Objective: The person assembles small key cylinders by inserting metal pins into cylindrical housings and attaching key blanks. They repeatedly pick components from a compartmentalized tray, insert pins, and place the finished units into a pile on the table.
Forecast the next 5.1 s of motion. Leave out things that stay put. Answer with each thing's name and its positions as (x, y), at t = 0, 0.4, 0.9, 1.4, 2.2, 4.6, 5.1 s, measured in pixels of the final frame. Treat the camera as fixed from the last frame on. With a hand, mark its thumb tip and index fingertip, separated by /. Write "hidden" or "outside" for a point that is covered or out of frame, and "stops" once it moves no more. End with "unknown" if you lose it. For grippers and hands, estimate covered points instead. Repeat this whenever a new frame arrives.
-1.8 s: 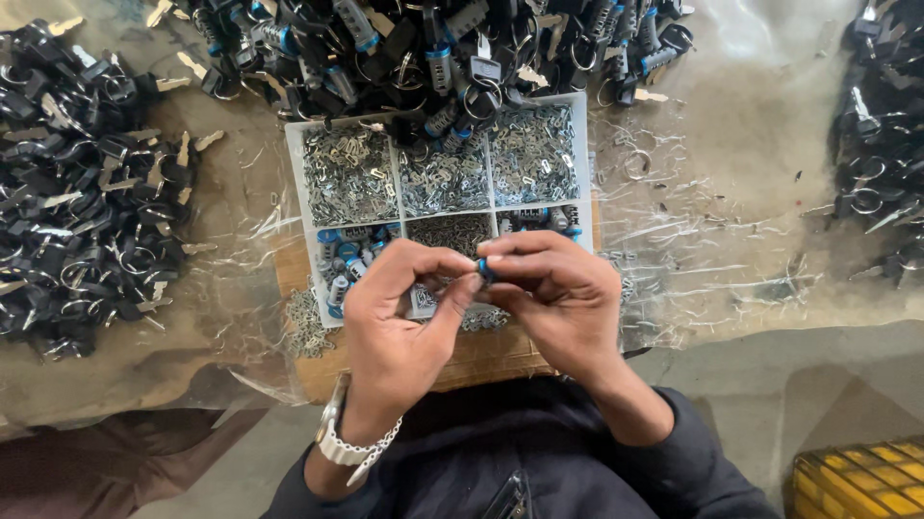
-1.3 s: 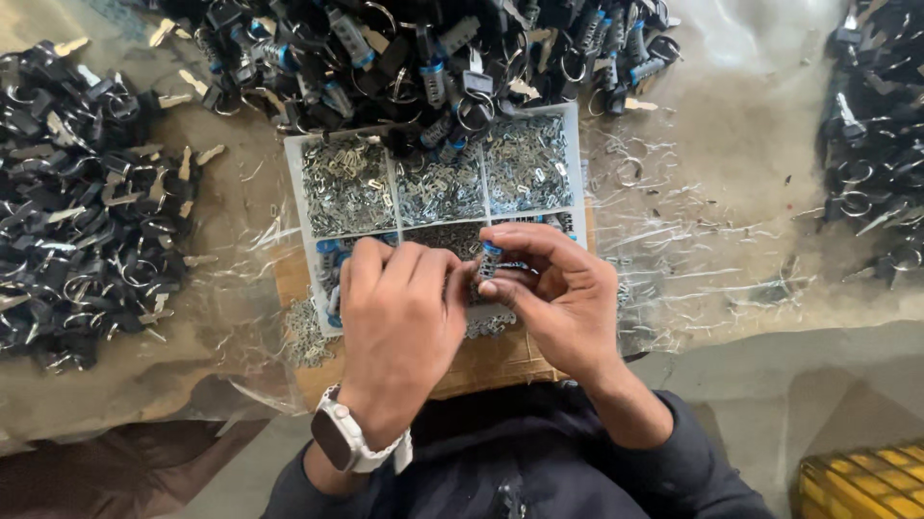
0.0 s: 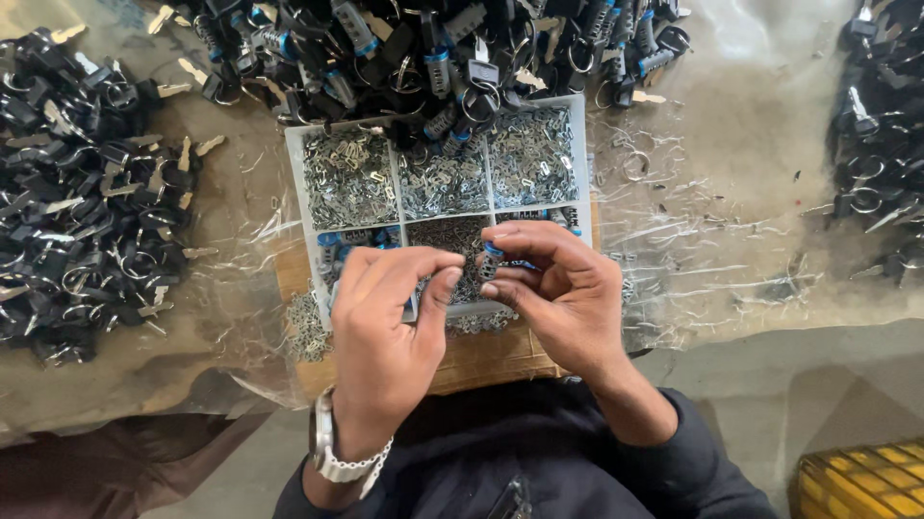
left hand: (463, 271)/(453, 262) (478, 275)/(468, 265) (452, 267)/(441, 253) (462, 273)/(450, 263) (463, 273)/(458, 259) (91, 296)/(66, 281) (313, 289)/(303, 260)
right hand: (496, 281)/(500, 243) (495, 285)/(500, 251) (495, 281)/(498, 236) (493, 285)/(498, 249) (492, 282)/(496, 243) (488, 285)/(489, 251) (478, 277)/(479, 239)

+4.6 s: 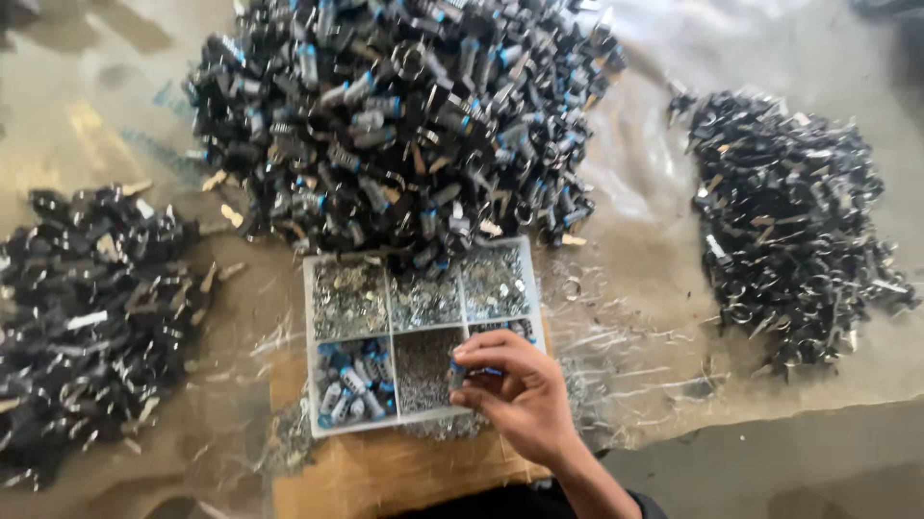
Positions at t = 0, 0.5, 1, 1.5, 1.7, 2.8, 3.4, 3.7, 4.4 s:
grey lock cylinder with blue cap: (456, 376) (450, 369) (469, 358) (469, 369) stops
left hand: (112, 402)/(94, 388) (324, 387)/(318, 363) (433, 371)/(419, 372) (438, 377)/(435, 359) (443, 370)/(430, 372) (429, 376)/(428, 361) (443, 386)/(440, 368) (441, 378)/(430, 356) (428, 377)/(420, 350)
right hand: (459, 396)/(460, 364) (450, 388)/(451, 354) (470, 383)/(474, 345) (473, 386)/(475, 355) (470, 389)/(473, 355) (468, 387)/(471, 357) (463, 392)/(467, 359) (467, 389)/(471, 355) (468, 385)/(475, 355)

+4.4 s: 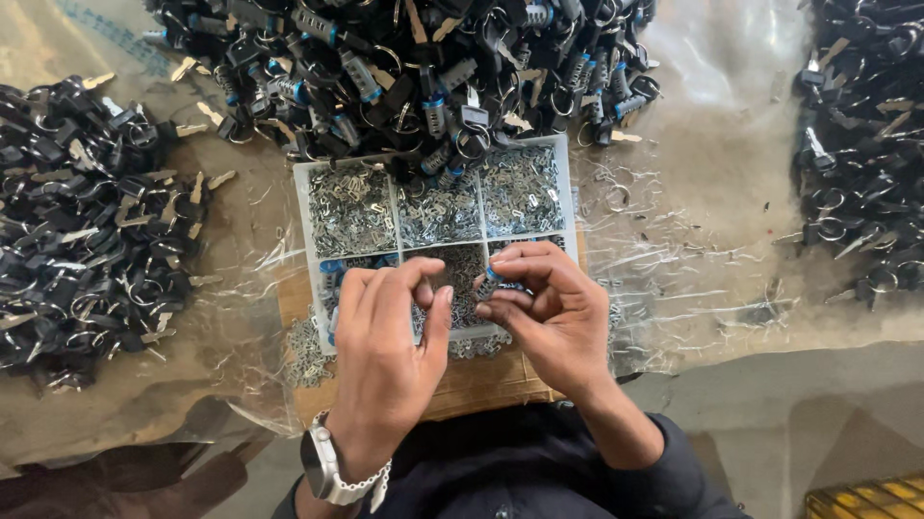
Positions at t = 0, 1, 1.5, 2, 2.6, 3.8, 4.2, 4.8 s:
grey lock cylinder with blue cap: (488, 284) (486, 284) (483, 291) (473, 299) (649, 398) (636, 322) (637, 374) (492, 460)
left hand: (444, 295)/(434, 265) (452, 290)/(442, 284) (463, 309)/(458, 291) (466, 313)/(446, 302) (707, 320)/(707, 314) (565, 379)/(564, 361) (455, 413)/(456, 394) (398, 399)/(347, 359)
right hand: (491, 302)/(500, 270) (489, 304)/(494, 268) (491, 308)/(493, 277) (479, 317)/(480, 291) (638, 421)/(666, 387) (628, 344)/(655, 307) (620, 403)/(656, 363) (489, 480)/(487, 439)

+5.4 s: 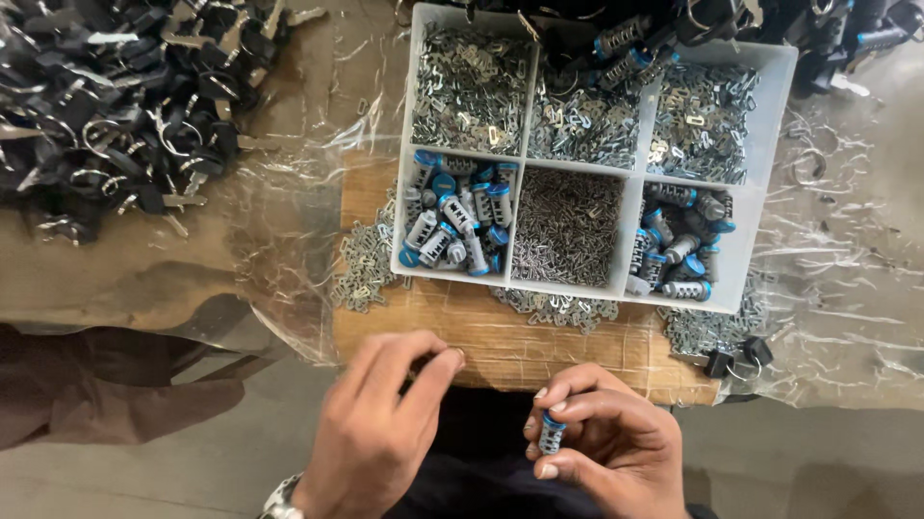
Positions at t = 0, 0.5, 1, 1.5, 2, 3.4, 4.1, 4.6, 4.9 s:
grey lock cylinder with blue cap: (552, 434) (549, 430) (519, 463) (520, 444) (561, 436) (548, 435) (545, 443) (574, 445) (591, 447)
left hand: (443, 370)/(451, 346) (548, 424)/(534, 417) (517, 453)/(511, 442) (479, 404)/(459, 370) (460, 381)/(468, 377) (507, 452)/(536, 443) (423, 368)/(426, 360) (530, 476)/(549, 464) (517, 395)/(513, 350)
right hand: (543, 457)/(555, 413) (544, 454)/(557, 403) (522, 487)/(514, 436) (516, 483)/(512, 426) (556, 462)/(568, 403) (548, 460)/(549, 416) (542, 471)/(549, 422) (541, 483)/(541, 445) (582, 468)/(594, 419)

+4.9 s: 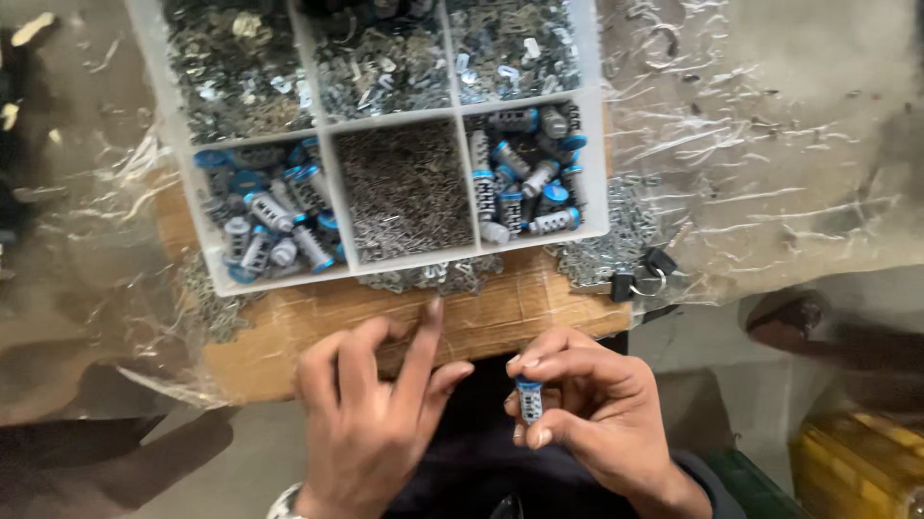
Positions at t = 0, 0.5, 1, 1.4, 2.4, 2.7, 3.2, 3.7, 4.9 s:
grey lock cylinder with blue cap: (530, 399) (524, 399) (508, 416) (528, 424) (546, 398) (595, 369) (540, 363) (506, 357) (454, 342)
pair of black-headed keys on a ring: (641, 277) (641, 277) (641, 277) (641, 277) (641, 277) (641, 277) (641, 277) (641, 277) (338, 341)
left hand: (441, 370)/(421, 327) (504, 431)/(510, 416) (498, 450)/(519, 430) (545, 433)/(525, 418) (552, 417)/(541, 350) (547, 312)/(523, 252) (472, 339)/(464, 325) (485, 368)/(490, 350) (377, 341)/(363, 321)
right hand: (527, 423)/(525, 372) (528, 421)/(527, 375) (511, 451)/(506, 396) (533, 452)/(529, 396) (550, 430)/(543, 373) (594, 389)/(597, 335) (537, 390)/(545, 328) (506, 388)/(508, 336) (466, 342)/(460, 319)

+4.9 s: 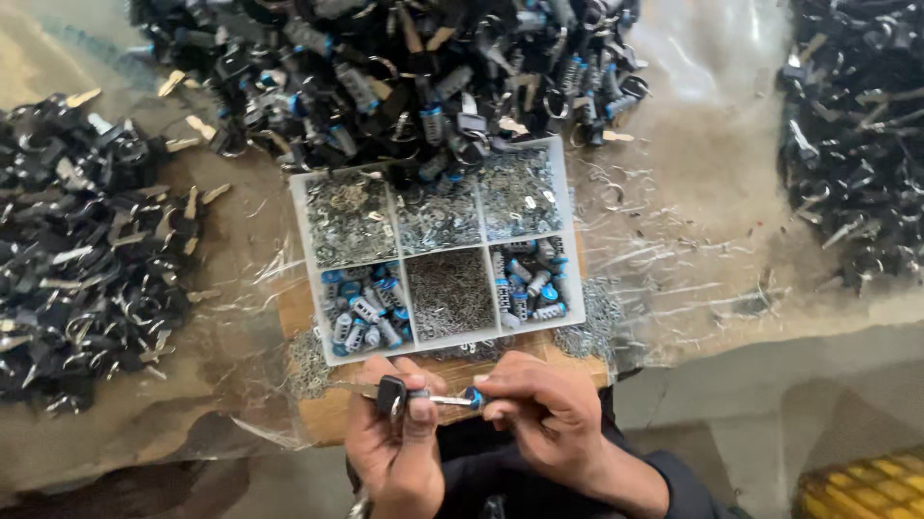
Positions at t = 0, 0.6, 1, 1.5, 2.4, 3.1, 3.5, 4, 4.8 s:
grey lock cylinder with blue cap: (478, 398) (528, 414) (530, 404) hidden hidden hidden hidden hidden hidden
pair of black-headed keys on a ring: (397, 398) (525, 433) (536, 436) hidden hidden hidden hidden hidden hidden
grey lock cylinder with blue cap: hidden hidden hidden hidden (515, 288) (487, 282) (481, 296) (480, 301) (474, 307)
left hand: (423, 398)/(411, 382) (498, 429)/(516, 410) (499, 434)/(520, 411) unknown
right hand: (486, 398)/(482, 380) (539, 412)/(531, 404) (536, 406)/(531, 394) (516, 317)/(512, 276) (517, 298)/(510, 280) (504, 280)/(488, 256) (484, 315)/(483, 273) (484, 323)/(495, 279) (488, 319)/(480, 298)

